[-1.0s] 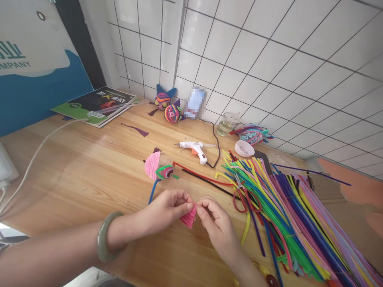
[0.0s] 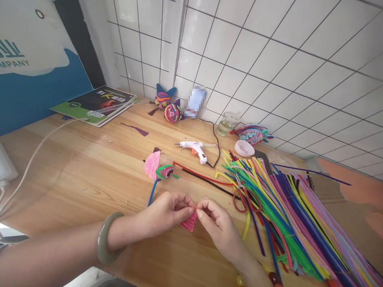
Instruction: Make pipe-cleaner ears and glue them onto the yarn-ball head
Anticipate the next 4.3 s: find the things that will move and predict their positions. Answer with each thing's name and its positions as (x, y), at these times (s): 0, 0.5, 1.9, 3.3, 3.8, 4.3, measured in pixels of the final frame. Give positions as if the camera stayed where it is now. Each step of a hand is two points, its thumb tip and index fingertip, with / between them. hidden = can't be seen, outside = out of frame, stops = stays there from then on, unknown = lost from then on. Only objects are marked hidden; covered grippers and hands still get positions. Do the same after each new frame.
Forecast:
pink pipe-cleaner ear: (190, 221) (188, 218) (190, 215) (191, 224) (197, 218) (201, 210)
left hand: (198, 212)/(195, 215) (196, 211)/(191, 213) (198, 204)/(194, 205) (201, 215)/(198, 215) (210, 209)/(203, 210) (210, 218)/(204, 217)
right hand: (198, 209)/(198, 217) (197, 211)/(195, 215) (199, 205)/(194, 212) (204, 206)/(199, 216) (207, 203)/(203, 210) (222, 199)/(209, 197)

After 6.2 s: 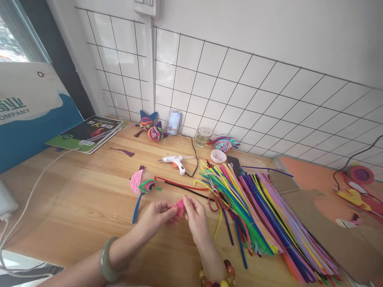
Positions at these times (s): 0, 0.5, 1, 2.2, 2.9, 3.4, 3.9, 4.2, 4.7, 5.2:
pink pipe-cleaner ear: (179, 208) (176, 218) (169, 228) (170, 213) (168, 216) (166, 219) (168, 222) stops
yellow pipe cleaner: (206, 187) (206, 187) (208, 181) (189, 231) (208, 221) (194, 207) (181, 212) (179, 220) (186, 214) (185, 215)
left hand: (180, 208)/(177, 215) (178, 218)/(172, 225) (172, 227)/(166, 231) (175, 212)/(172, 215) (173, 213)/(170, 215) (172, 218)/(171, 205) (172, 214)/(173, 224) (165, 220)/(169, 229) (171, 219)/(171, 216) (174, 224)/(166, 224)
right hand: (186, 196)/(183, 207) (216, 188)/(213, 188) (199, 176)/(197, 177) (185, 212)/(180, 210) (204, 199)/(202, 200) (196, 210)/(188, 202) (187, 214)/(180, 213) (187, 221)/(180, 222) (195, 217)/(188, 216) (191, 217)/(183, 216)

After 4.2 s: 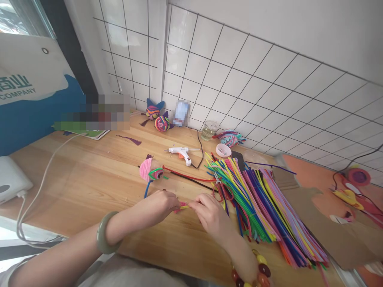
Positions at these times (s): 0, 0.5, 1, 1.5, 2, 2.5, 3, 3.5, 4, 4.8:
pink pipe-cleaner ear: (178, 209) (178, 209) (178, 209) (183, 205) (184, 204) (186, 198) (186, 195) (187, 192) stops
yellow pipe cleaner: (187, 206) (192, 201) (192, 202) (191, 201) (191, 200) (200, 213) (191, 210) (185, 203) stops
left hand: (175, 206)/(179, 214) (180, 205)/(178, 202) (182, 210)/(174, 209) (185, 204)/(184, 205) (184, 199)/(182, 204) (184, 193)/(182, 198) (184, 191)/(183, 196) (183, 190)/(183, 193) stops
right hand: (196, 208)/(188, 208) (201, 205)/(195, 204) (199, 204)/(191, 203) (200, 204)/(191, 202) (198, 203)/(190, 201) (196, 197)/(191, 196) (193, 193)/(190, 195) (196, 189)/(190, 194) (198, 189)/(192, 192) (194, 191)/(191, 185)

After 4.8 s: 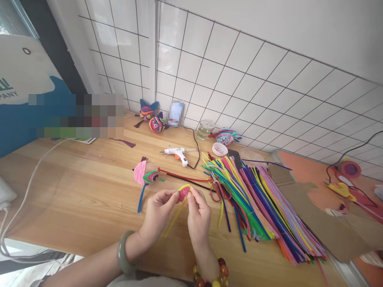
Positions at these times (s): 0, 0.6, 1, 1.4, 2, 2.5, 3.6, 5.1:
pink pipe-cleaner ear: (184, 194) (182, 194) (183, 193) (183, 193) (184, 194) (186, 187) stops
yellow pipe cleaner: (182, 204) (179, 204) (179, 205) (183, 205) (184, 208) (188, 199) (188, 193) (186, 196)
left hand: (180, 194)/(180, 194) (179, 193)/(179, 193) (180, 193)/(180, 193) (178, 194)/(183, 195) (179, 198)/(182, 199) (184, 190)/(185, 193) (183, 186)/(185, 189) (182, 187)/(184, 190)
right hand: (191, 193)/(188, 186) (187, 194)/(183, 192) (187, 193)/(183, 198) (187, 191)/(184, 193) (188, 192)/(184, 193) (190, 185)/(187, 185) (189, 187)/(187, 198) (188, 189)/(182, 195)

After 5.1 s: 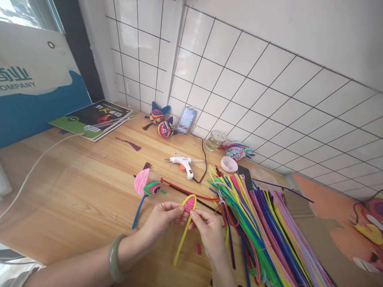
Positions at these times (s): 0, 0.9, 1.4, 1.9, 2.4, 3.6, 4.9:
pink pipe-cleaner ear: (190, 204) (190, 207) (192, 221) (192, 219) (192, 217) (192, 216) (194, 212)
yellow pipe cleaner: (190, 219) (195, 217) (203, 230) (201, 230) (200, 227) (197, 226) (195, 222)
left hand: (186, 208)/(188, 212) (187, 209)/(187, 215) (190, 221)/(188, 228) (189, 219)/(188, 224) (191, 221)/(190, 220) (188, 213)/(187, 220) (191, 211)/(191, 216)
right hand: (192, 211)/(185, 216) (196, 210)/(189, 208) (200, 209)/(193, 208) (199, 209)/(195, 214) (200, 207)/(198, 213) (201, 206)/(196, 208) (202, 205)/(198, 207)

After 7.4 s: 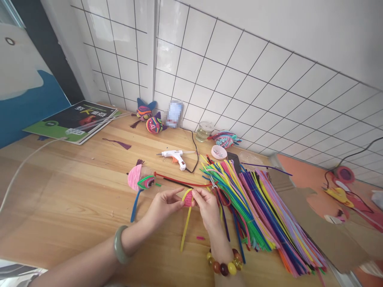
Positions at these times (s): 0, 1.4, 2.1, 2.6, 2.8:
left hand: (186, 203)/(186, 188) (182, 204)/(191, 195) stops

